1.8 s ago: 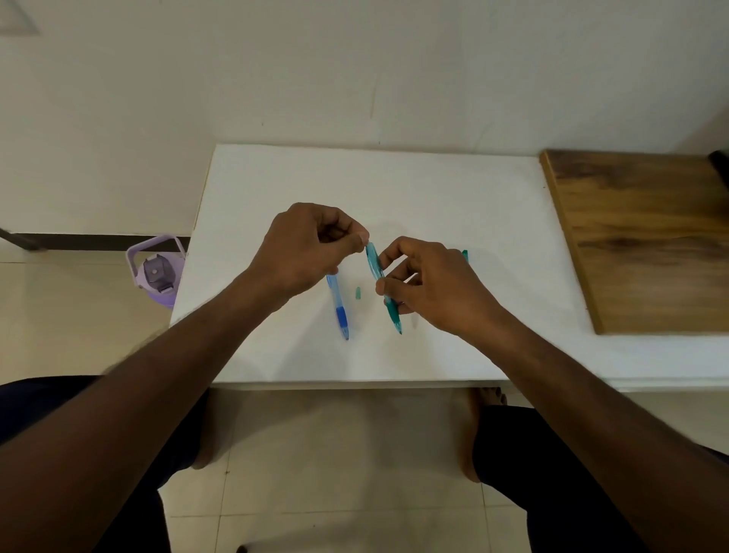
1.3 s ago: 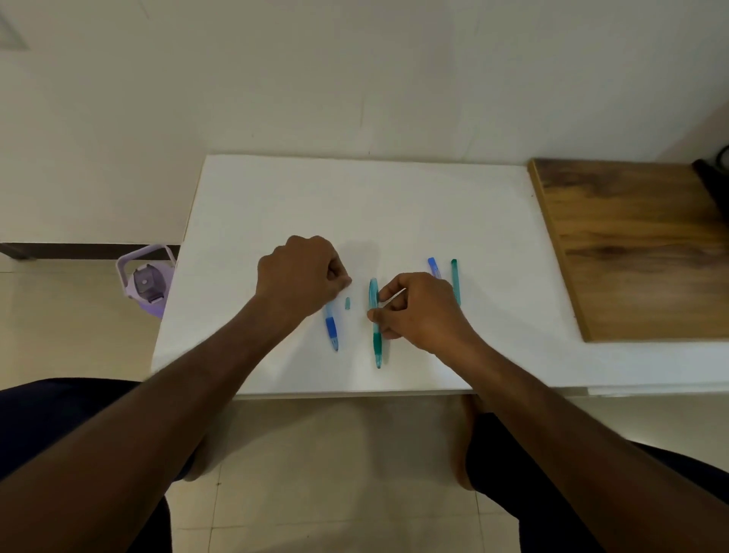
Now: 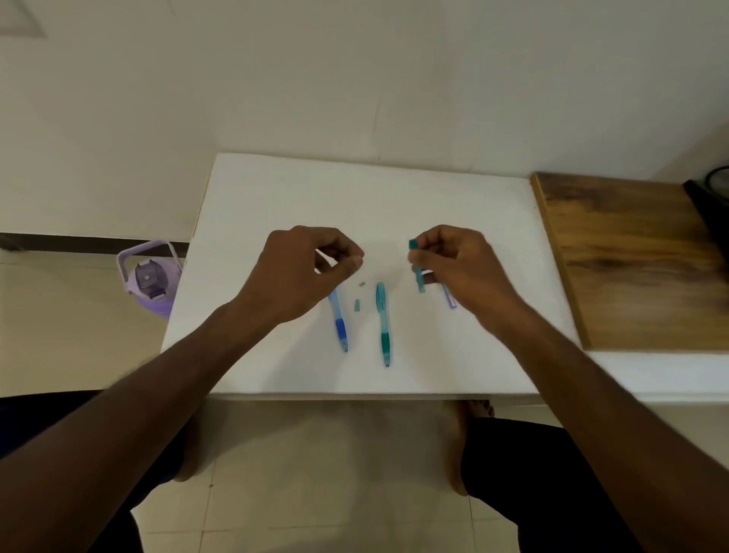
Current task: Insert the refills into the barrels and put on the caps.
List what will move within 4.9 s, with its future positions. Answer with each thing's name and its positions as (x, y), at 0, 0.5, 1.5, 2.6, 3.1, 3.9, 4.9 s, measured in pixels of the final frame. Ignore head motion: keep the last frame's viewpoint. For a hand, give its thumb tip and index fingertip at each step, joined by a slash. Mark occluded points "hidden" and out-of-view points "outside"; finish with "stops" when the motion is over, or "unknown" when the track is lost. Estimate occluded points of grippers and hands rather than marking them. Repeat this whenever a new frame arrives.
teal lead refill tube: (417, 268) (388, 296) (451, 249) (368, 268) (377, 267) (390, 245) (405, 265)
dark green tube cap: (413, 244) (371, 271) hidden hidden hidden (417, 319) (417, 319)
left hand: (359, 258)/(357, 258) (369, 265)/(365, 265) (419, 311)/(409, 301) (277, 203)/(376, 194) (285, 202)/(382, 198) (348, 234)/(356, 235) (344, 208)/(344, 210)
right hand: (412, 253)/(414, 252) (373, 275)/(373, 276) (444, 222)/(439, 218) (349, 279)/(348, 257) (357, 273)/(358, 254) (368, 237)/(370, 224) (396, 248)/(403, 242)

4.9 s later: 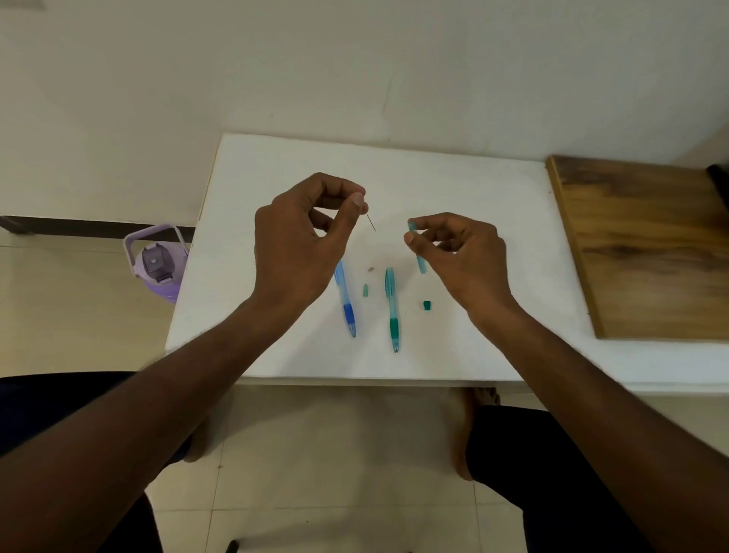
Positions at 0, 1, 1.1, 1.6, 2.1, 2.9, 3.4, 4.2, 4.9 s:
teal mechanical pencil: (392, 309) (392, 309) (392, 309) (407, 306) (400, 257) (397, 256) (390, 257) (366, 233) (348, 231)
teal lead refill tube: (417, 249) (429, 277) stops
tiny pencil eraser plug: (370, 269) (370, 269) (370, 269) (370, 269) (370, 269) (370, 269) (370, 269) (370, 269) (382, 239)
thin pencil lead: (370, 220) (414, 263) (420, 245) (446, 213) (422, 218) hidden hidden hidden hidden
left hand: (355, 188)/(355, 191) (413, 233)/(405, 241) (414, 230)/(397, 242) (420, 292)/(394, 291) (402, 264)/(392, 251) (398, 262)/(385, 248) (398, 256)/(386, 242) (365, 218)/(360, 210) (355, 234)/(353, 227)
right hand: (408, 231)/(415, 225) (404, 253)/(413, 255) (416, 249)/(423, 251) (442, 220)/(443, 222) (433, 203)/(432, 209) (425, 210)/(424, 212) (409, 216)/(414, 201) (403, 234)/(398, 224) (384, 220)/(388, 215)

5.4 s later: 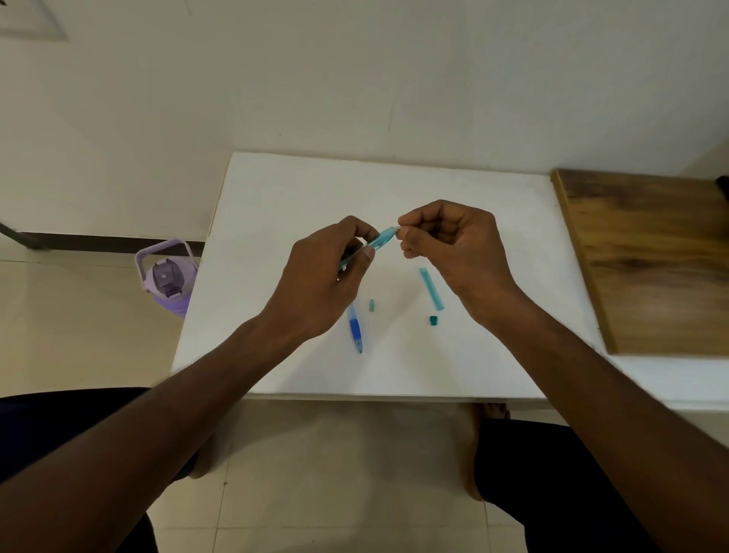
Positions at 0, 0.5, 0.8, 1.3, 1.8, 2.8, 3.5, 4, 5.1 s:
teal mechanical pencil: (368, 249) (364, 260) (363, 266) (349, 234) (344, 238) (373, 261) (387, 284) (388, 298) (369, 309)
teal lead refill tube: (432, 288) (432, 288) (432, 288) (432, 288) (432, 288) (432, 288) (432, 288) (432, 288) (387, 251)
small translucent teal pencil cap: (371, 306) (371, 306) (371, 306) (371, 306) (378, 283) (394, 230) (400, 241) hidden hidden
tiny pencil eraser plug: (400, 229) (399, 246) (395, 253) (367, 206) (358, 207) hidden hidden hidden hidden
left hand: (370, 246)/(373, 242) (367, 256)/(370, 251) (368, 260)/(371, 258) (347, 231)/(349, 222) (354, 233)/(346, 223) (380, 261)/(376, 249) (399, 265)/(393, 255) (395, 281)/(371, 258) (386, 237)/(386, 235)
right hand: (404, 229)/(404, 220) (408, 242)/(405, 242) (400, 254)/(398, 249) (375, 281)/(376, 274) (363, 301)/(370, 287) (399, 223)/(397, 218) (403, 234)/(402, 229) (428, 267)/(441, 266) (428, 301)/(433, 294)

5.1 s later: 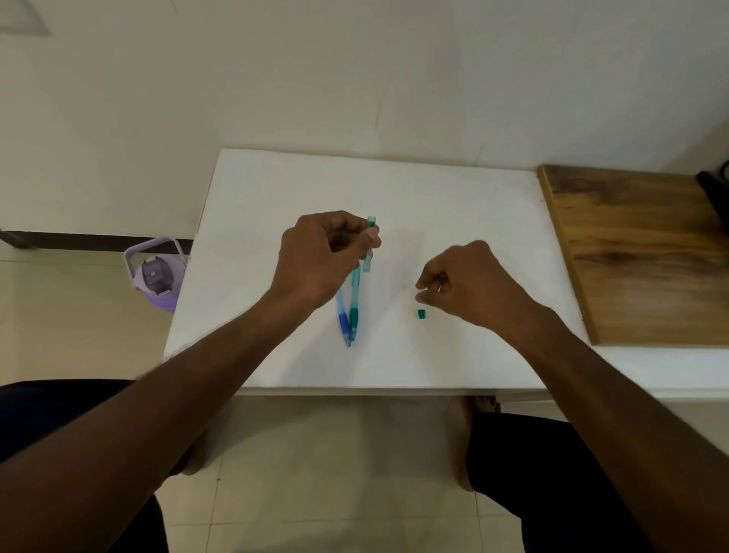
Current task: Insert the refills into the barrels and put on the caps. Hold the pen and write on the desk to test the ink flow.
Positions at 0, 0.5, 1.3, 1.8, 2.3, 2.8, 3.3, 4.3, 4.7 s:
teal mechanical pencil: (354, 298) (354, 298) (354, 298) (354, 298) (354, 298) (360, 290) (383, 272) stops
blue mechanical pencil: (341, 309) (341, 309) (341, 309) (341, 309) (341, 309) (324, 298) (321, 191) (199, 104) (247, 172)
teal lead refill tube: (369, 244) (367, 259) (371, 270) (445, 279) (421, 270) stops
dark green tube cap: (421, 314) (409, 295) (385, 258) (440, 256) (434, 258) (428, 260) stops
left hand: (371, 231)/(372, 230) (372, 254)/(373, 255) (379, 268)/(380, 268) (376, 264)/(370, 265) (340, 292)/(312, 297) (344, 292)/(318, 298) (349, 217)/(347, 219) (246, 161)/(279, 232) (255, 162)/(279, 238)
right hand: (415, 295)/(420, 288) (405, 278)/(410, 274) (390, 262)/(388, 249) (436, 249)/(442, 241) (401, 246)/(410, 242) (353, 262)/(373, 265) (348, 211)/(333, 207) (307, 303)/(322, 280) (308, 306)/(322, 277)

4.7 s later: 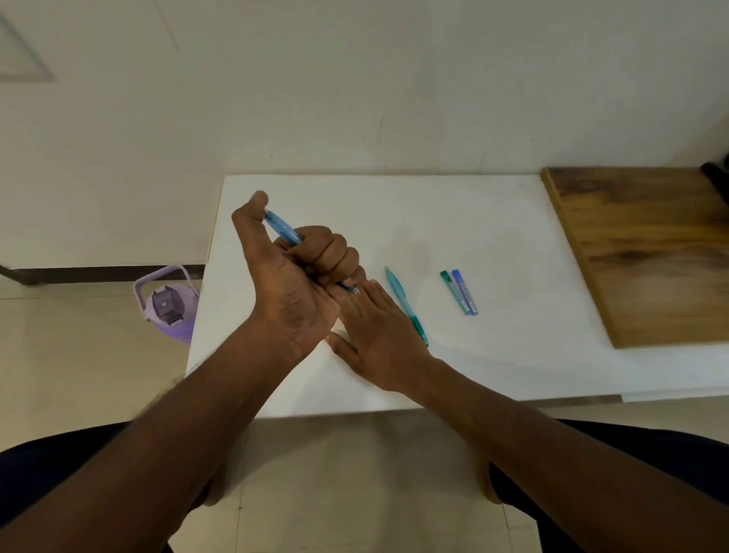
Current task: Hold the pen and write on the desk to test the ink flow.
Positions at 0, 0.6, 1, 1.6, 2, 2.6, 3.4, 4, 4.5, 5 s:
blue mechanical pencil: (310, 250) (306, 267) (320, 268) (320, 275) (323, 279) (321, 278) (331, 287) (324, 287) (316, 289) (313, 292)
left hand: (268, 194)/(297, 268) (274, 197)/(300, 260) (277, 199)/(301, 262) (286, 196)/(302, 263) (291, 199)/(310, 265) (289, 195)/(309, 266) (314, 205)/(320, 270) (308, 201)/(310, 265) stops
right hand: (324, 329)/(336, 297) (345, 315)/(356, 265) (328, 330)/(346, 277) (329, 329)/(345, 278) (329, 329)/(345, 280) stops

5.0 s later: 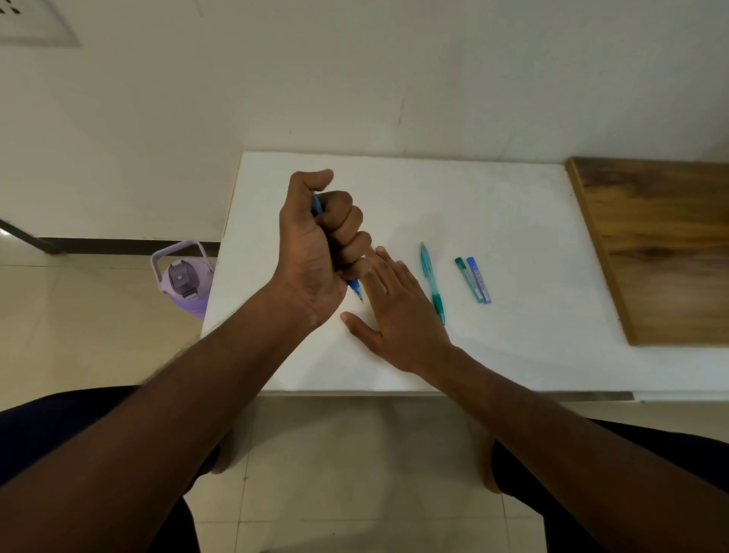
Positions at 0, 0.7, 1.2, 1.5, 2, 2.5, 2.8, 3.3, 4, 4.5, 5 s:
blue mechanical pencil: (338, 246) (324, 245) (328, 248) (329, 249) (330, 250) (348, 260) (366, 260) (393, 275) (440, 208) (385, 283) (387, 285)
left hand: (327, 179)/(325, 234) (309, 175)/(302, 229) (311, 178)/(306, 235) (313, 178)/(307, 235) (316, 179)/(310, 234) (330, 186)/(343, 213) (343, 190)/(361, 216) (384, 243)/(383, 260) (335, 234)/(406, 252) (347, 232)/(361, 238) (340, 219)/(356, 225)
right hand: (340, 310)/(357, 266) (363, 320)/(366, 289) (359, 307)/(366, 290) (356, 317)/(365, 294) (354, 316)/(365, 297) (376, 257)/(374, 259) (368, 253)/(375, 250) (387, 271)/(397, 267) (439, 203)/(438, 209) (375, 279)/(390, 278) (418, 255)/(436, 252)

